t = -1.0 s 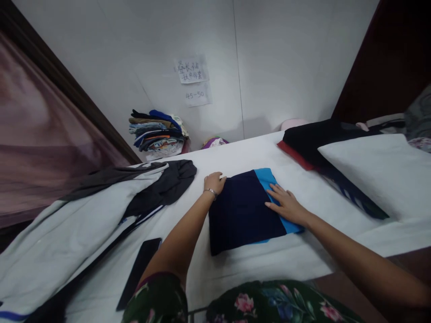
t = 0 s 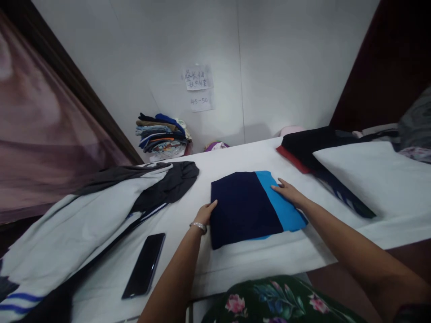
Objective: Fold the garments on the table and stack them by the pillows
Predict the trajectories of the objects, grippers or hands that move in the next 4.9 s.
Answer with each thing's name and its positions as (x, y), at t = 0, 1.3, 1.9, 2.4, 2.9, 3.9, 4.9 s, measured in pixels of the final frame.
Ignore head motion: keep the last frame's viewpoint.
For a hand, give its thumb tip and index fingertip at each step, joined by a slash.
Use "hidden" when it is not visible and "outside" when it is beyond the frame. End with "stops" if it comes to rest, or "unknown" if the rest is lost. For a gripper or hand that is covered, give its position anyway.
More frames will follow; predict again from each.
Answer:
navy and bright blue garment: (253, 206) (257, 208) (259, 215) (259, 215) (261, 208) (268, 187) (329, 129)
left hand: (217, 201)/(216, 204) (219, 211)/(223, 208) (218, 208)/(221, 212) (227, 211)/(227, 208) (232, 205)/(231, 201) (238, 191)/(230, 181) (312, 139)/(294, 142)
right hand: (271, 184)/(277, 178) (283, 189)/(279, 187) (294, 191)/(286, 199) (288, 203)/(281, 195) (289, 192)/(284, 192) (297, 172)/(290, 159) unknown

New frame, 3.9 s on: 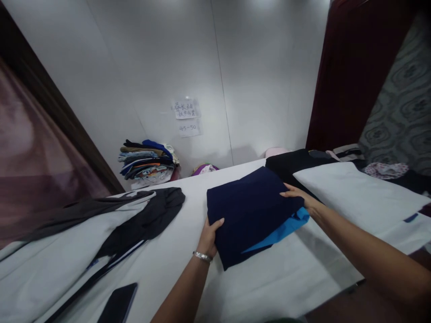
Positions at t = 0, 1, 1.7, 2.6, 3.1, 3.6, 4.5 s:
navy and bright blue garment: (254, 214) (303, 154) (297, 155) (300, 156) stops
left hand: (225, 220)/(217, 209) (291, 162)/(277, 165) (289, 160)/(281, 158) (291, 167)/(285, 166) (282, 206)/(280, 207) (275, 234)/(273, 233) (147, 240)/(150, 233)

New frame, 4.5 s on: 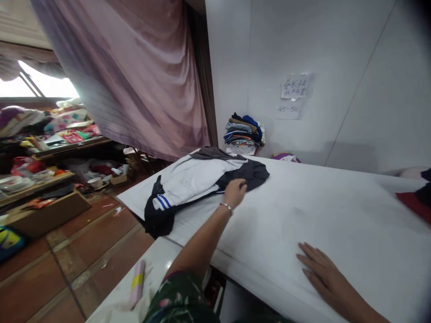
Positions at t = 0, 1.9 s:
white hoodie with gray sleeves: (195, 175) (319, 225)
left hand: (246, 187)/(247, 183) (410, 282)/(397, 273)
right hand: (307, 276)/(294, 255) (377, 247)/(371, 244)

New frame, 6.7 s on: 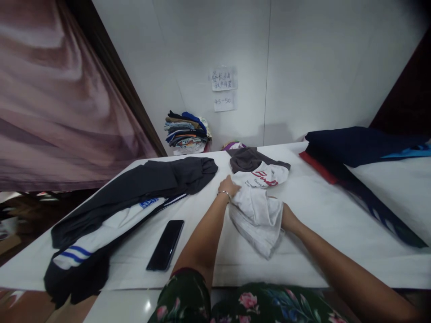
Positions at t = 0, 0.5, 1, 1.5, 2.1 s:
white hoodie with gray sleeves: (257, 196) (254, 202) (257, 213) (243, 207) (237, 209)
left hand: (241, 187)/(233, 179) (203, 197)/(202, 202) (257, 194)/(259, 178) (189, 157)/(188, 157) (192, 198)/(188, 195)
right hand: (265, 213)/(261, 201) (314, 202)/(314, 195) (300, 216)/(298, 212) (302, 214)/(299, 212) (291, 200)/(295, 191)

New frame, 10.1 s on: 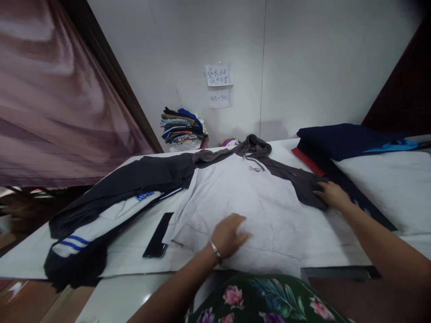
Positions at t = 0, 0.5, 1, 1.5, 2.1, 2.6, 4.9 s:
white hoodie with gray sleeves: (242, 205) (238, 200) (268, 190) (275, 204) (268, 204) (267, 208) (254, 202)
left hand: (247, 232)/(245, 217) (310, 219)/(289, 203) (336, 188)/(327, 190) (237, 185)/(232, 180) (202, 209)/(201, 210) (192, 230)/(197, 215) (180, 159)/(176, 159)
right hand: (313, 192)/(315, 188) (321, 139)/(322, 138) unknown

